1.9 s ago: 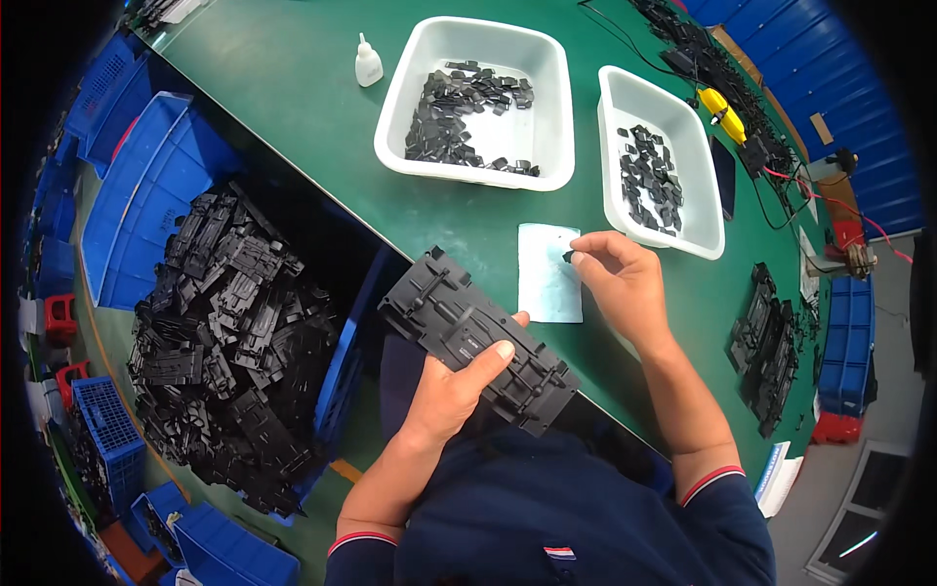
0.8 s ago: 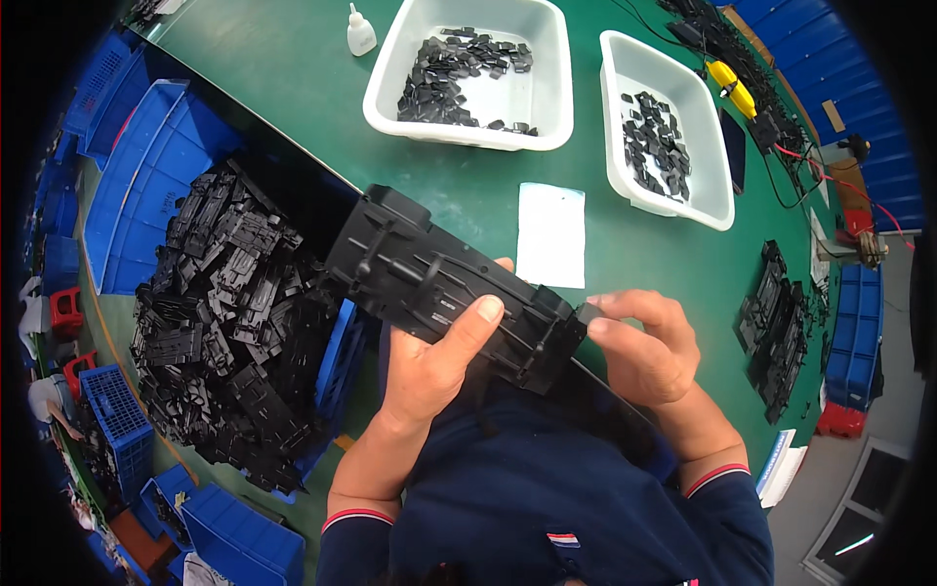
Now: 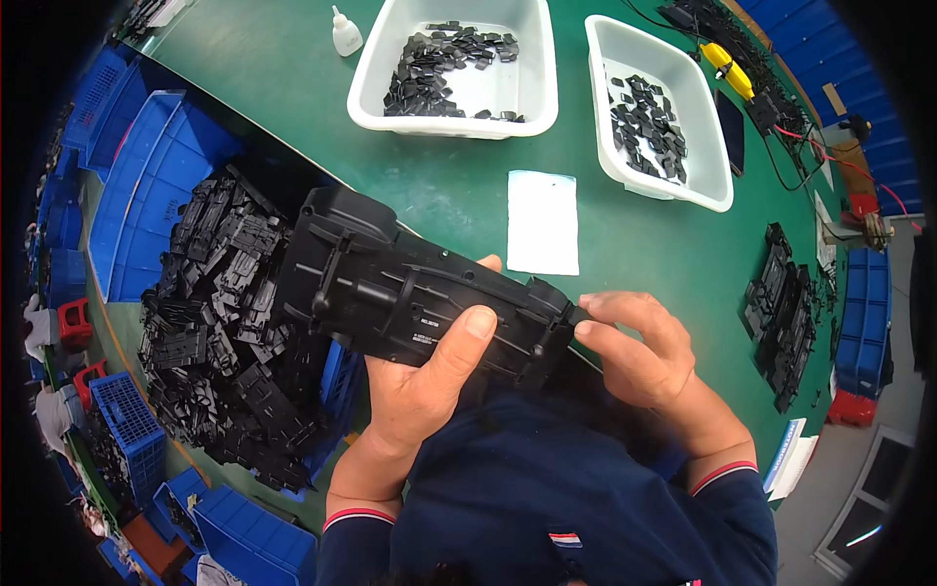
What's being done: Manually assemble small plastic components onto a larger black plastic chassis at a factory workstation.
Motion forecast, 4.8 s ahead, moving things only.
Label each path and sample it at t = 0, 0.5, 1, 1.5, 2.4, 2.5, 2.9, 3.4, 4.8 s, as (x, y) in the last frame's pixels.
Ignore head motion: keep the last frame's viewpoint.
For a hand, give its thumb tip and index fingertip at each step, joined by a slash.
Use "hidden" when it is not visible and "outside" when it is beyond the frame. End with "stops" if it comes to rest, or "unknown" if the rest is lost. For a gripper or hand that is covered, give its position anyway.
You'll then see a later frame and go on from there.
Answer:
black plastic chassis: (432, 297) (429, 301) (430, 310) (431, 304) (424, 288) (425, 283) (443, 284) (459, 284) (482, 283)
small black plastic piece: (578, 315) (575, 315) (574, 314) (565, 313) (561, 291) hidden hidden hidden hidden
small black plastic piece: hidden hidden hidden hidden hidden hidden hidden (674, 141) (565, 201)
left hand: (484, 313)/(484, 275) (488, 315)/(490, 278) (498, 323)/(501, 290) (493, 320)/(493, 283) (482, 297)/(473, 261) (475, 293)/(466, 255) (465, 295)/(454, 259) (481, 291)/(471, 260) (515, 290)/(519, 269)
right hand: (597, 327)/(584, 320) (591, 332)/(583, 319) (586, 340)/(583, 320) (586, 324)/(575, 313) (580, 303)/(575, 289) (588, 294)/(584, 281) (662, 171)/(664, 159) (677, 139)/(680, 138) (578, 201)/(569, 187)

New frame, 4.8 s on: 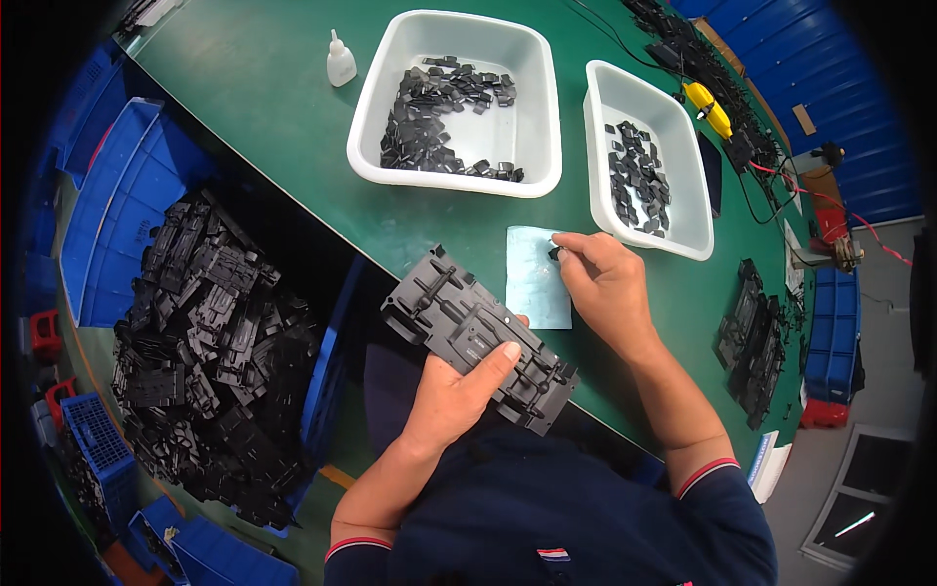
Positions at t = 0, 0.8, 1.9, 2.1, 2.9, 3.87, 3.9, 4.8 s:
black plastic chassis: (479, 338) (464, 312) (475, 310) (473, 310) (458, 305) (440, 331) (442, 331) (461, 346)
small black plastic piece: (556, 253) (577, 399) (565, 396) (562, 394) (553, 382) hidden hidden hidden
left hand: (513, 346)/(514, 324) (505, 314)/(502, 284) (529, 320)/(532, 300) (528, 315)/(534, 307) (513, 308)/(518, 314) (475, 336)/(475, 315) (479, 345)/(478, 318) (497, 357)/(499, 344)
right hand: (569, 254)/(561, 240) (580, 400)/(584, 401) (578, 402)/(571, 404) (577, 400)/(567, 401) (563, 386)/(561, 390) (544, 206)/(534, 185) (523, 170)/(515, 155) (587, 217)/(579, 207)

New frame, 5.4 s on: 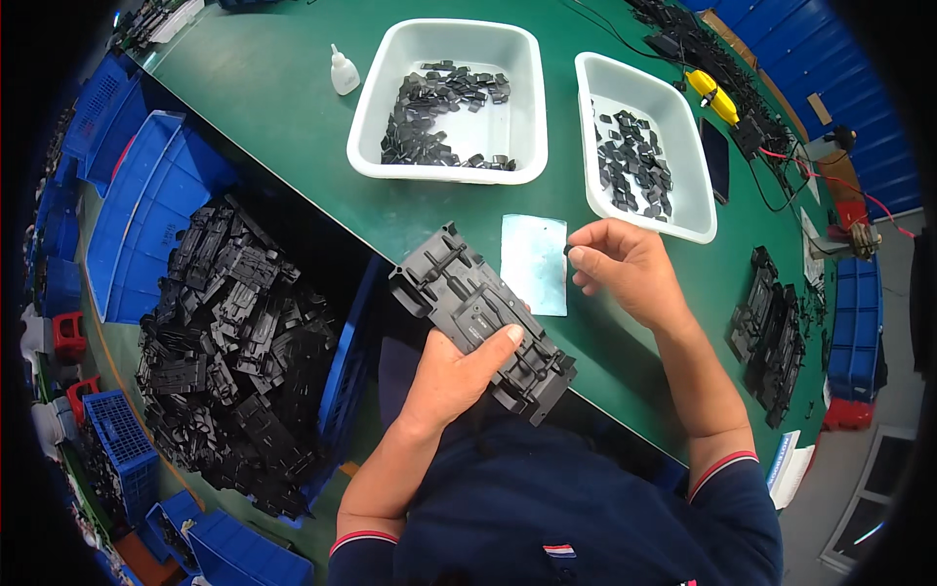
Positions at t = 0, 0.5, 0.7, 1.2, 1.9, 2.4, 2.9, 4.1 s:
black plastic chassis: (482, 322) (482, 321) (480, 320) (480, 320) (480, 320) (492, 322) (510, 338) (501, 345)
small black plastic piece: (568, 251) (562, 248) (565, 250) (566, 249) (562, 257) (559, 264) (545, 302) (541, 318)
left hand: (516, 331)/(515, 306) (514, 333)/(516, 307) (514, 332)/(515, 308) (512, 334)/(513, 307) (514, 331)/(516, 309) (530, 346)/(533, 321) (555, 369)/(549, 348) (550, 377)/(547, 342)
right hand: (576, 251)/(568, 244) (571, 249)/(563, 239) (573, 248)/(565, 237) (581, 253)/(574, 238) (579, 255)/(563, 241) (569, 272)/(565, 255) (565, 312)/(558, 298) (551, 322)/(558, 318)

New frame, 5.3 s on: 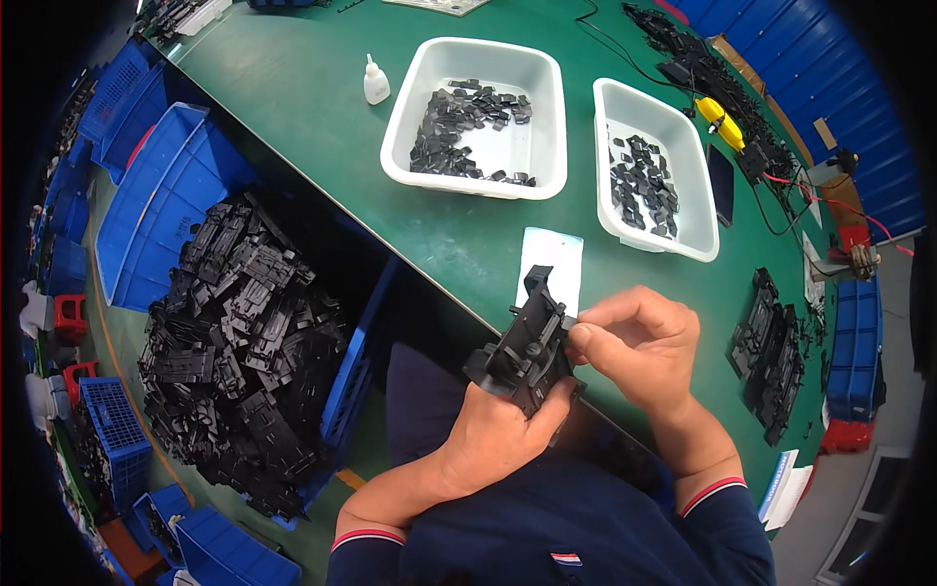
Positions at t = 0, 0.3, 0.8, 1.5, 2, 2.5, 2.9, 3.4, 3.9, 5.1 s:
black plastic chassis: (527, 349) (530, 350) (536, 354) (477, 328) (459, 334) (482, 342) (501, 343) (504, 334) (500, 332) (517, 334)
small black plastic piece: hidden hidden hidden hidden hidden (556, 157) (591, 228) (576, 260) (567, 257) (543, 365)
left hand: (570, 384)/(568, 354) (570, 385)/(568, 356) (573, 392)/(566, 373) (515, 362)/(518, 337) (495, 366)/(495, 337) (518, 369)/(520, 343) (536, 361)/(536, 337) (536, 348)/(539, 326) (532, 346)/(536, 326) (558, 379)/(557, 359)
right hand: (578, 332)/(582, 324) (576, 330)/(582, 326) (577, 332)/(580, 327) (541, 180)/(545, 167) (529, 174)/(526, 170) (563, 154)/(557, 147) (599, 222)/(586, 213) (581, 265)/(573, 254) (578, 258)/(572, 250) (564, 372)/(546, 370)

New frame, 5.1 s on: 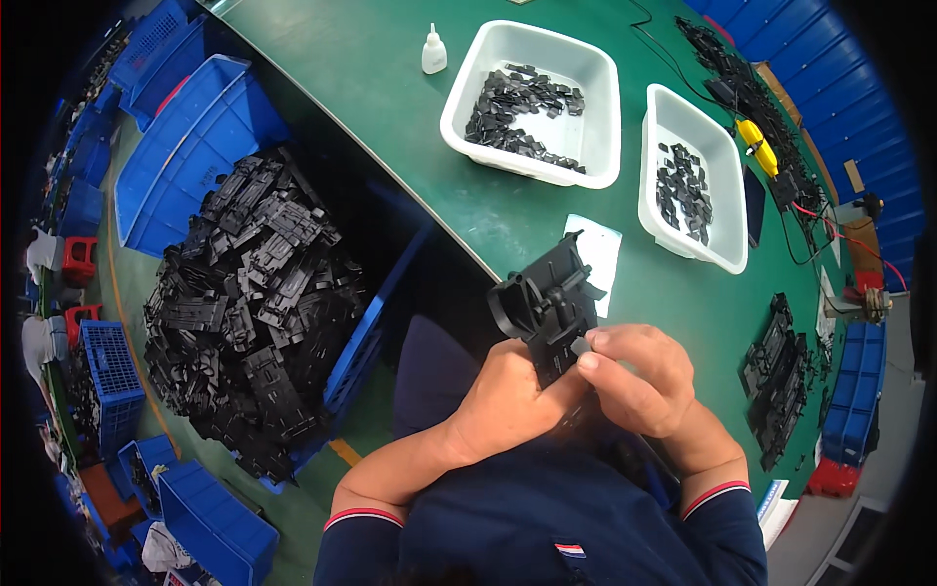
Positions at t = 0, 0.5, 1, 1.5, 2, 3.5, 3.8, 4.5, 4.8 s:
black plastic chassis: (553, 315) (562, 322) (561, 320) (563, 319) (562, 321) (561, 327) (631, 322) (787, 303) (780, 295)
small black plastic piece: (580, 347) (560, 372) (553, 369) (552, 368) (551, 370) hidden hidden hidden hidden
left hand: (589, 365)/(589, 346) (577, 389)/(581, 373) (574, 386)/(574, 370) (574, 382)/(571, 368) (563, 387)/(566, 375) (582, 390)/(578, 358) (641, 420)/(664, 341) (638, 434)/(649, 368) (622, 425)/(632, 362)
right hand: (597, 359)/(585, 351) (579, 383)/(565, 379) (575, 380)/(558, 374) (577, 381)/(559, 370) (576, 381)/(562, 366) (597, 375)/(648, 311) (608, 394)/(675, 297) (761, 303)/(788, 310) (749, 287)/(773, 296)

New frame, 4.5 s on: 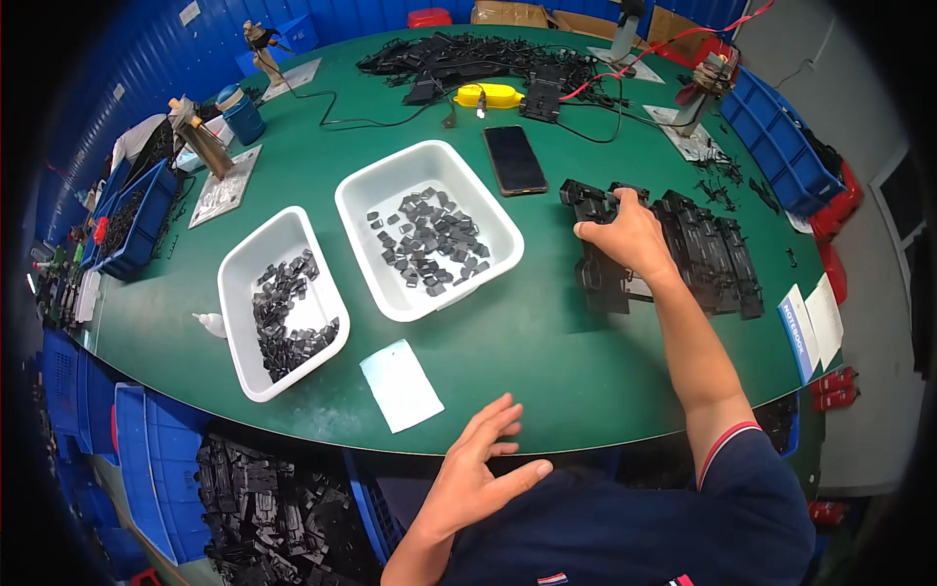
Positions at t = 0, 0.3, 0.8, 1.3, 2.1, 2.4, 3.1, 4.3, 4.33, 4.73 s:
black plastic chassis: (606, 207) (597, 204) (578, 242) stops
black plastic chassis: hidden hidden hidden (247, 585) (251, 580) (249, 568) (245, 517) (344, 476) (342, 480) (333, 471)
small black plastic piece: hidden hidden hidden hidden hidden hidden hidden (423, 449) (419, 451) (418, 421)
left hand: (544, 466)/(516, 406) (525, 469)/(499, 412) (414, 472)/(393, 430) (273, 575)/(265, 579) (262, 570)/outside (260, 567)/(261, 585) (285, 521)/(265, 507) (347, 481)/(355, 445) (349, 477)/(358, 443) (375, 468)/(366, 444)
right hand: (587, 231)/(626, 197) (569, 227)/(604, 201) (520, 210)/(532, 191) (495, 222)/(486, 216) (496, 196)/(478, 197) (505, 199)/(486, 194) (426, 303)/(413, 287) (430, 447)/(424, 442) (430, 451)/(423, 445) (430, 419)/(419, 409)

